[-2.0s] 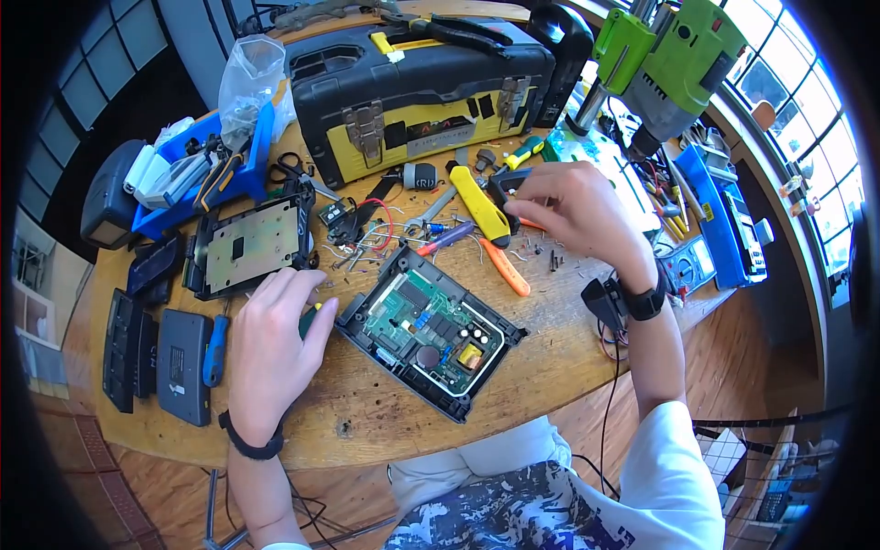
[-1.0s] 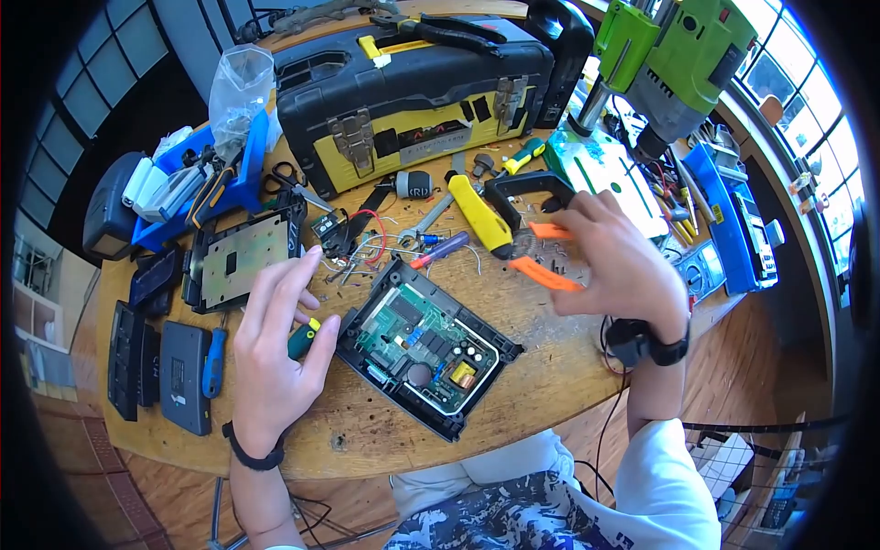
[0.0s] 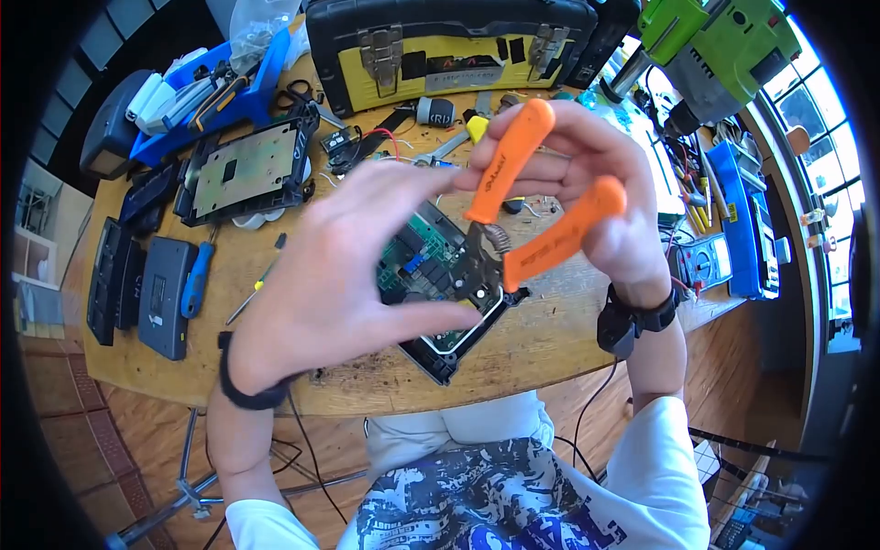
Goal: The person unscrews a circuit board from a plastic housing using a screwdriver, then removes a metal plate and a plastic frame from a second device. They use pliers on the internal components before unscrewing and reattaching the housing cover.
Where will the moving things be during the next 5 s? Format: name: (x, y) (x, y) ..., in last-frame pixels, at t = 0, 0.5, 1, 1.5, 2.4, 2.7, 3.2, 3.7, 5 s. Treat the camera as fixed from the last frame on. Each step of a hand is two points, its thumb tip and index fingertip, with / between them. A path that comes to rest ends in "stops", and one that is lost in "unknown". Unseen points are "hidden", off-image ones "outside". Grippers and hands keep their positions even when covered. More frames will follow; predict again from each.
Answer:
orange-handled wire stripper pliers: (502, 236) (457, 236) (465, 243) (472, 241) (456, 296) (487, 317) (460, 312) (441, 255) (441, 250)
black plastic housing with green circuit board: (433, 286) (430, 285) (435, 289) (427, 288) (427, 288) (430, 286) (429, 285) (432, 290) (430, 304)
left hand: (455, 301)/(458, 189) (406, 256)/(411, 181) (412, 280)/(423, 205) (417, 390)/(426, 227) (428, 387)/(419, 238) (427, 384)/(418, 240) (427, 382)/(420, 239) (426, 382)/(426, 251) (433, 357)/(442, 257)
right hand: (603, 282)/(494, 107) (510, 167)/(445, 144) (496, 149)/(443, 158) (500, 157)/(455, 142) (590, 421)/(514, 244) (640, 422)/(555, 241) (607, 411)/(509, 238) (443, 191)/(427, 162) (397, 168)/(419, 212)

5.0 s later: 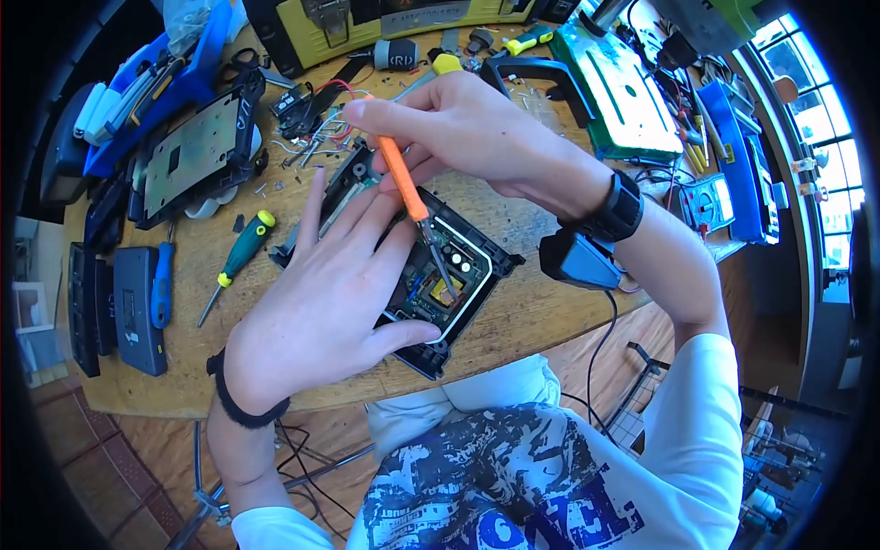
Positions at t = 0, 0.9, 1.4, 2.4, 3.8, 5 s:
orange-handled wire stripper pliers: (414, 206) (422, 253) (438, 149) (591, 140) (601, 144) (478, 200)
right hand: (349, 115)/(384, 165) (313, 189)/(350, 139) outside/(390, 61) (588, 194)/(632, 129) (593, 178)/(609, 134) (491, 248)/(460, 160)

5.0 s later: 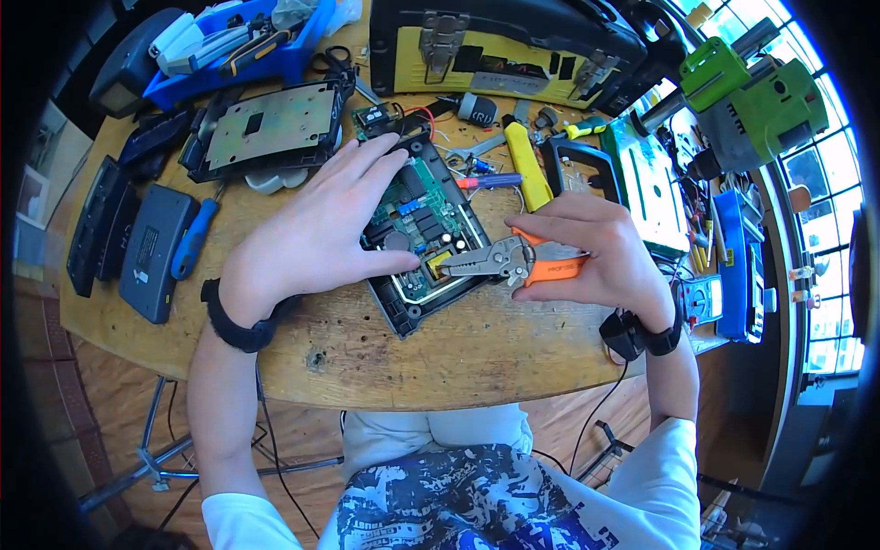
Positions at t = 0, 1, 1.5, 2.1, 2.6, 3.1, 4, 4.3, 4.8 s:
orange-handled wire stripper pliers: (525, 258) (498, 267) (524, 281) (533, 277) (520, 283) (510, 276) (522, 290) (510, 285) (525, 299)
black plastic housing with green circuit board: hidden (420, 235) (420, 242) (421, 251) (420, 251) stops
right hand: (525, 299)/(521, 222) (505, 269)/(552, 292) (515, 246)/(529, 311) (531, 313)/(538, 260) (525, 318)/(517, 241) (514, 304)/(503, 233) (518, 325)/(518, 251) (506, 317)/(514, 249) (525, 340)/(522, 265)

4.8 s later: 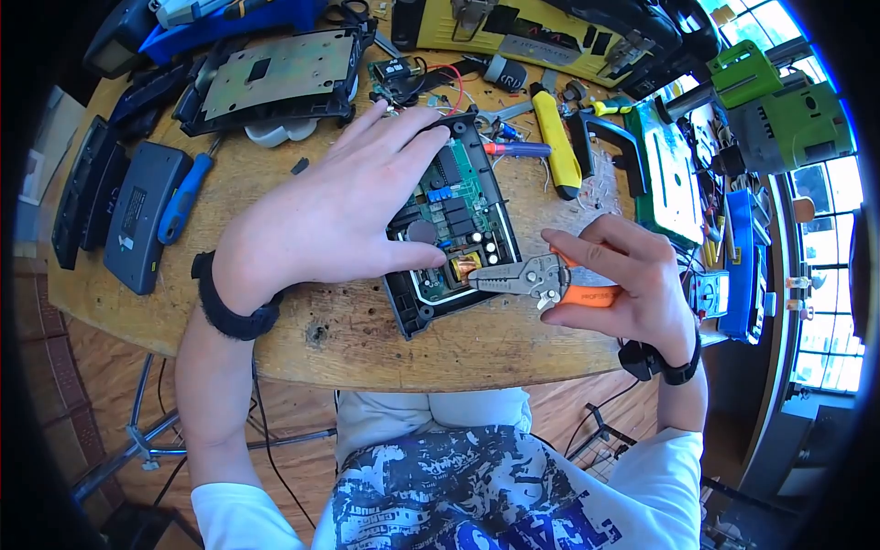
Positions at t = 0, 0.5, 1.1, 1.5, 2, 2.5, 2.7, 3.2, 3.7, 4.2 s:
orange-handled wire stripper pliers: (554, 278) (551, 285) (551, 289) (551, 290) (549, 291) (572, 258) (593, 229) (583, 220) (581, 217) (648, 225)
black plastic housing with green circuit board: (441, 224) (442, 221) (458, 218) (463, 219) (460, 218) (462, 216) (462, 215) (470, 232) (473, 233) (490, 243)
left hand: (425, 252)/(442, 129) (422, 246)/(450, 135) (443, 294)/(441, 236) (446, 295)/(459, 251) (445, 286)/(454, 249) (452, 275)/(456, 251) (456, 273)/(456, 252) (467, 279)/(464, 264) (466, 273)/(464, 261) (410, 303)/(532, 157)
right hand: (550, 321)/(554, 241) (536, 321)/(552, 258) (537, 326)/(556, 265) (539, 328)/(558, 272) (536, 327)/(558, 277) (571, 286)/(573, 262) (594, 249)/(592, 220) (583, 240)/(583, 208) (579, 237)/(584, 207) (634, 250)/(644, 217)

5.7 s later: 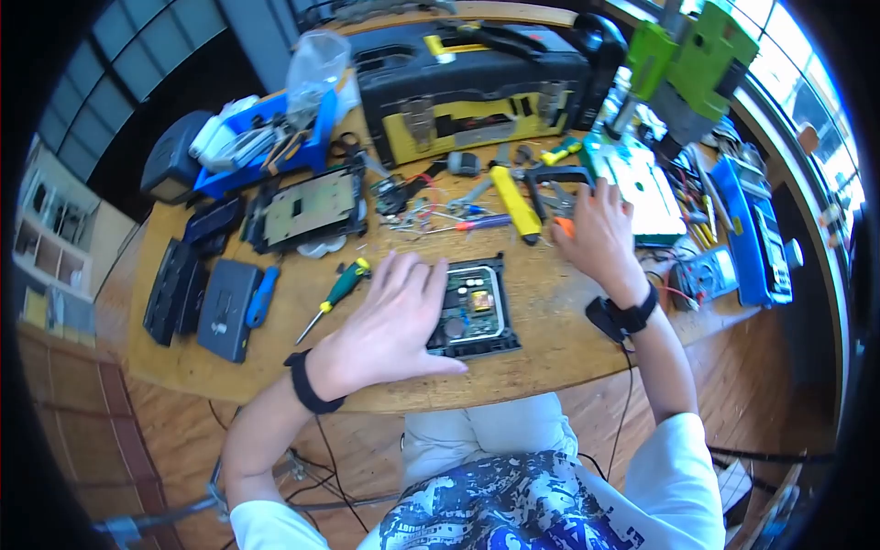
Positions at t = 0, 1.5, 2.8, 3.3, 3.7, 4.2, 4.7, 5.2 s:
orange-handled wire stripper pliers: (561, 217) hidden (517, 209) stops
black plastic housing with green circuit board: (448, 307) (409, 309) (402, 310) (406, 309) (394, 304) (393, 300) (377, 304) (377, 304)
green and yellow screwdriver: (341, 289) (457, 281) (454, 291) (451, 298) (458, 285) (443, 320) (447, 319) (465, 295)
left hand: (456, 364)/(437, 265) (393, 351)/(403, 257) (395, 351)/(406, 256) (397, 349)/(410, 255) (375, 356)/(402, 256) (367, 339)/(407, 255) (345, 310)/(379, 212) (352, 256)/(365, 234)
right hand: (559, 228)/(586, 196) (394, 295)/(375, 249) (385, 305)/(361, 261) (394, 319)/(387, 275) (404, 331)/(369, 281) (395, 337)/(379, 294) (395, 338)/(376, 307) (400, 321)/(396, 277)

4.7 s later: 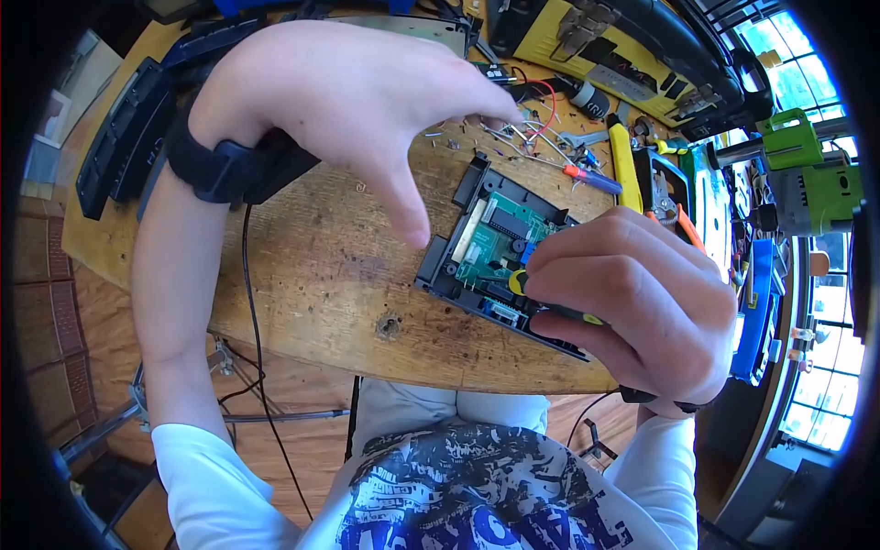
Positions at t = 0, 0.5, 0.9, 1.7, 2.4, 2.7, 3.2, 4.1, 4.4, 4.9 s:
black plastic housing with green circuit board: (506, 256) (506, 256) (509, 262) (522, 278) (524, 276) (530, 274) (607, 285) (638, 288) (633, 292) (640, 295)
green and yellow screwdriver: (531, 286) (562, 269) (548, 292) (554, 279) (561, 272) (579, 278) (684, 266) (701, 201) (678, 189) (678, 191)
left hand: (405, 230)/(515, 104) (456, 150)/(486, 125) (457, 181)/(459, 154) (424, 269)/(504, 189) (421, 288)/(504, 189) (418, 284)/(489, 189) (388, 195)/(392, 176) (535, 211)/(527, 204) (528, 212)/(521, 206) (543, 221)/(544, 206)
right hand: (527, 331)/(546, 285) (537, 302)/(575, 237) (527, 327)/(550, 267) (523, 303)/(550, 253) (519, 307)/(557, 240) (518, 293)/(567, 233) (632, 254)/(672, 204) (678, 199)/(704, 178) (676, 195)/(698, 177) (670, 197)/(694, 180)

